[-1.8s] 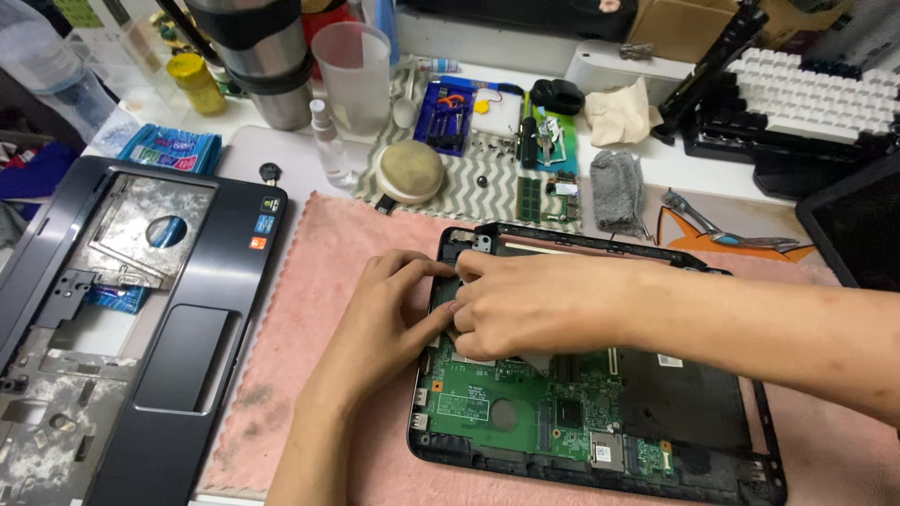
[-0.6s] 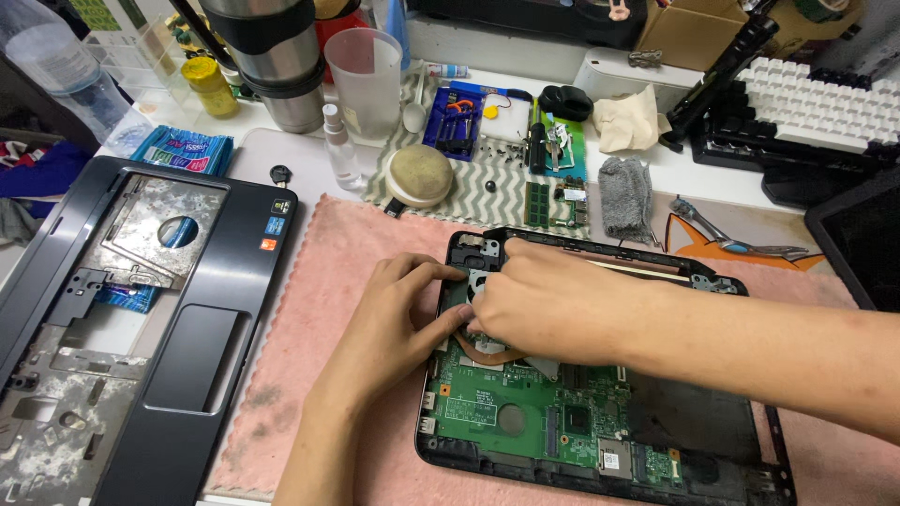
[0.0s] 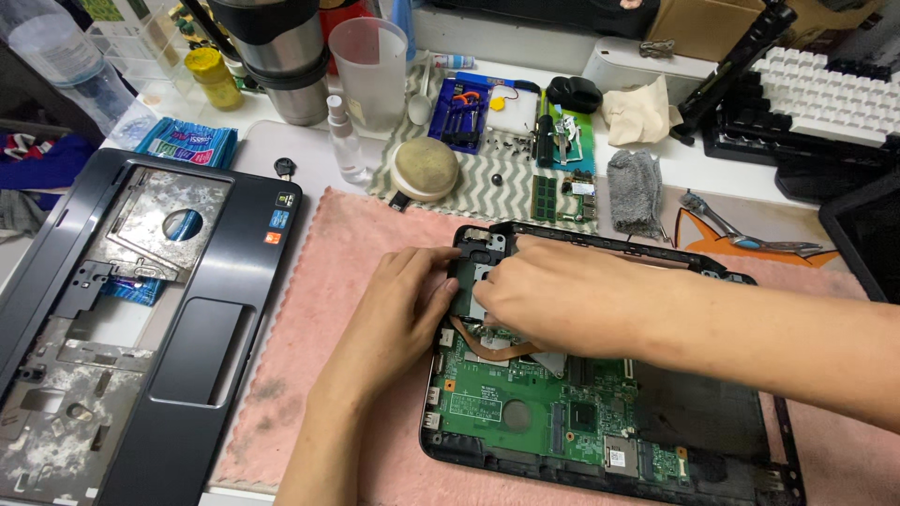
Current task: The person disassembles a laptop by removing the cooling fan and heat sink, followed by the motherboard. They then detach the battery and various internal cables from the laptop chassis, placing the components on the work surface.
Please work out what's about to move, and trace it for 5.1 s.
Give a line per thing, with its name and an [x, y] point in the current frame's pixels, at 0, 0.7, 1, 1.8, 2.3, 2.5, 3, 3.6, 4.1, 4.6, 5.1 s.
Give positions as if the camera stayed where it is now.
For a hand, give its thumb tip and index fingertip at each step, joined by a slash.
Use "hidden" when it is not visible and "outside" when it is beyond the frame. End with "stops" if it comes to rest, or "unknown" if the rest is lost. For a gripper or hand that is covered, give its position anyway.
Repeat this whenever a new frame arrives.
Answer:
left hand: [454, 289]/[459, 257] [455, 287]/[458, 259] [455, 288]/[457, 259] [455, 288]/[459, 261] [455, 287]/[459, 261] [454, 287]/[458, 260] [454, 287]/[460, 259] [454, 288]/[461, 259] [456, 286]/[459, 260] [456, 287]/[459, 262] [509, 347]/[500, 277]
right hand: [521, 320]/[526, 314] [523, 317]/[534, 315] [529, 321]/[555, 322] [526, 312]/[565, 319] [535, 323]/[561, 339] [545, 328]/[543, 338] [548, 323]/[565, 340] [566, 313]/[576, 332] [572, 371]/[616, 366] [555, 381]/[605, 381] [595, 366]/[611, 383]

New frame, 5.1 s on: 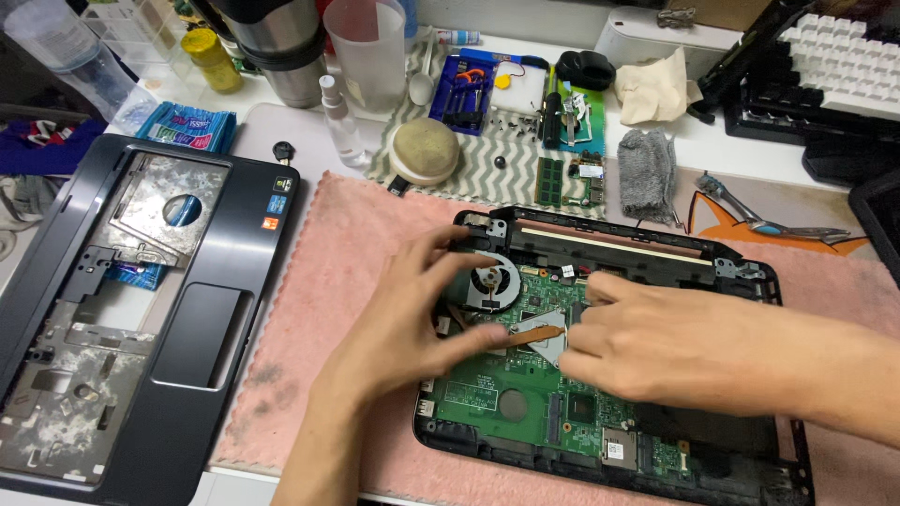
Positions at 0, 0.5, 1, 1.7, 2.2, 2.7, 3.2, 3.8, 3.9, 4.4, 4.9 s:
left hand: [504, 338]/[497, 265] [501, 362]/[519, 248] [499, 373]/[515, 256] [497, 367]/[493, 259] [526, 324]/[522, 304] [495, 256]/[495, 251] [487, 247]/[488, 245] [483, 251]/[484, 248] stops
right hand: [594, 358]/[611, 375] [579, 367]/[604, 382] [551, 394]/[589, 366] [591, 362]/[622, 378] [574, 311]/[622, 312] [638, 304]/[631, 336] [573, 326]/[641, 310] [605, 374]/[612, 376] [617, 370]/[604, 378] [574, 381]/[621, 381] [614, 348]/[624, 387]

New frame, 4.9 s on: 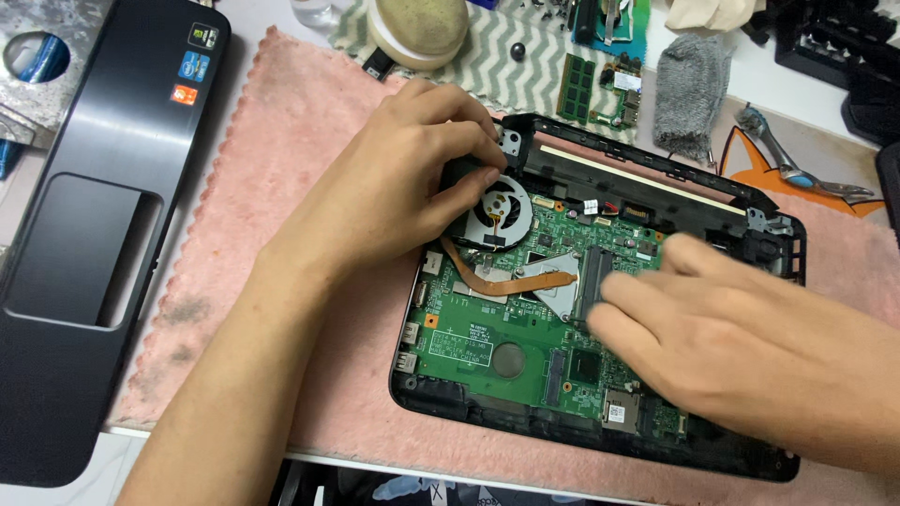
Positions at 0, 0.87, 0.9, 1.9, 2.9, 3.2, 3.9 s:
small silver precision screwdriver: hidden [585, 319] [584, 319] hidden [546, 307] [633, 331] hidden
left hand: [495, 172]/[496, 170] [488, 178]/[496, 174] [488, 177]/[496, 174] [489, 179]/[498, 174] [572, 342]/[557, 331] [596, 346]/[597, 326] [647, 347]/[620, 354]
right hand: [647, 311]/[651, 356] [594, 348]/[622, 322] [605, 346]/[604, 313] [639, 317]/[639, 353] [618, 329]/[584, 340] [592, 343]/[605, 312] [604, 324]/[652, 336]

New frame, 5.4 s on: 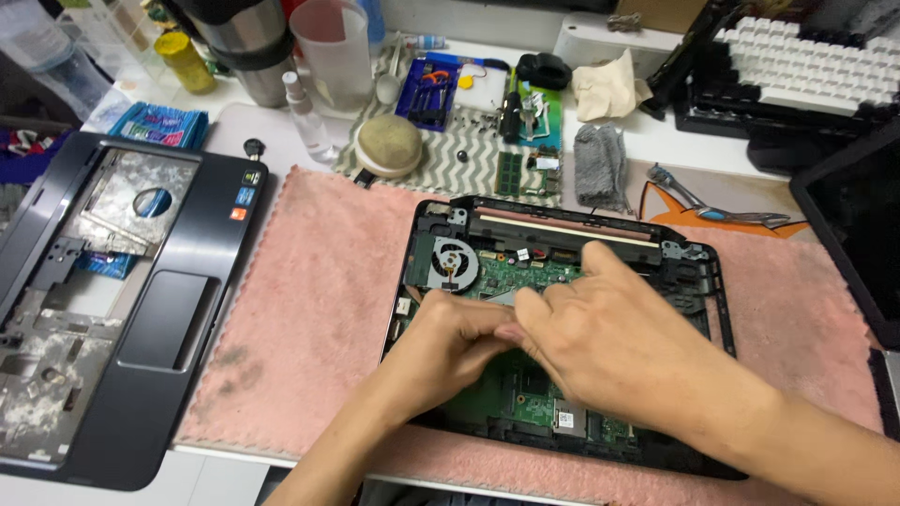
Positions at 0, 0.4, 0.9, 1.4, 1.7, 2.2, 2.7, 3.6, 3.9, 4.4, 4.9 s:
left hand: [529, 337]/[496, 355] [534, 338]/[506, 331] [534, 334]/[522, 325] [538, 341]/[511, 339] [503, 313]/[519, 301] [475, 294]/[493, 285] [474, 290]/[491, 291] [484, 294]/[495, 292] [492, 301]/[485, 286] [492, 296]/[485, 295] [483, 297]/[465, 318]
right hand: [503, 333]/[547, 333] [502, 334]/[554, 330] [511, 332]/[562, 330] [507, 336]/[558, 338] [496, 307]/[532, 294] [465, 292]/[484, 277] [469, 285]/[481, 259] [478, 283]/[472, 261] [478, 286]/[473, 263] [475, 283]/[466, 261] [472, 296]/[457, 270]

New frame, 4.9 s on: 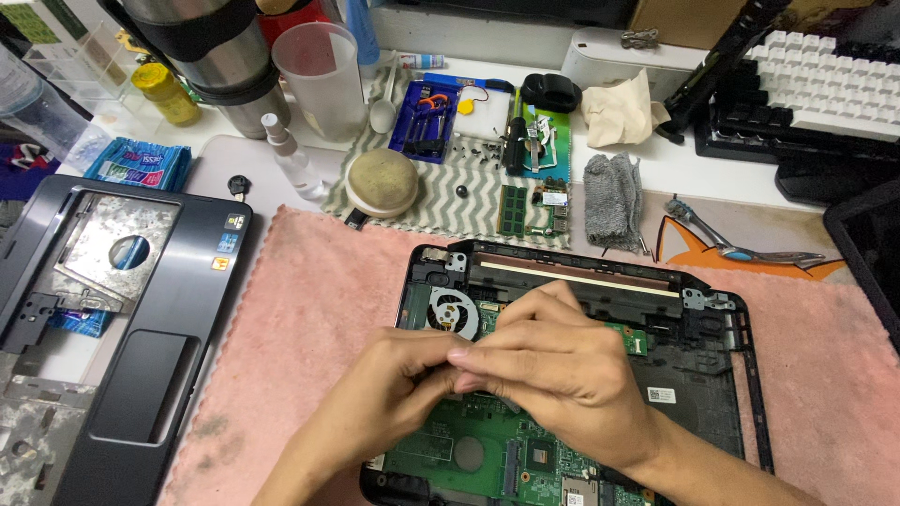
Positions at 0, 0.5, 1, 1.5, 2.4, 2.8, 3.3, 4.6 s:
small silver precision screwdriver: hidden hidden [463, 370] [474, 366] [545, 332] [571, 320] [562, 328] [536, 333]
left hand: [479, 370]/[459, 391] [480, 391]/[478, 319] [462, 398]/[475, 278] [447, 422]/[483, 275] [439, 408]/[464, 275] [440, 409]/[466, 288] [447, 393]/[446, 315] [457, 398]/[434, 318]
right hand: [465, 384]/[447, 356] [463, 372]/[450, 342] [497, 371]/[442, 348] [469, 379]/[455, 335] [485, 368]/[461, 323] [563, 326]/[575, 305] [550, 341]/[567, 299] [538, 338]/[535, 310]

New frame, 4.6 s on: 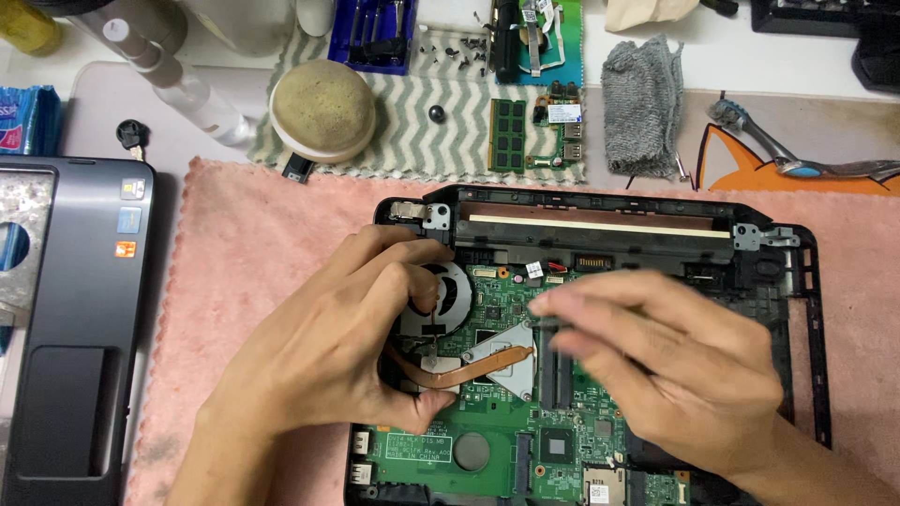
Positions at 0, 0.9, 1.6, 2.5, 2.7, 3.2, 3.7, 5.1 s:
small silver precision screwdriver: [554, 325] hidden [656, 243] [629, 334] [624, 327] [622, 327] [607, 331] [609, 328]
left hand: [454, 398]/[414, 304] [446, 401]/[411, 307] [449, 411]/[396, 303] [434, 430]/[422, 224] [406, 435]/[409, 231] [416, 384]/[418, 232] [415, 369]/[373, 250] [398, 338]/[403, 363]
right hand: [556, 327]/[552, 296] [571, 331]/[548, 306] [656, 278]/[664, 191] [546, 351]/[514, 315] [545, 348]/[514, 311] [547, 353]/[517, 319] [538, 349]/[520, 326] [537, 351]/[521, 320]

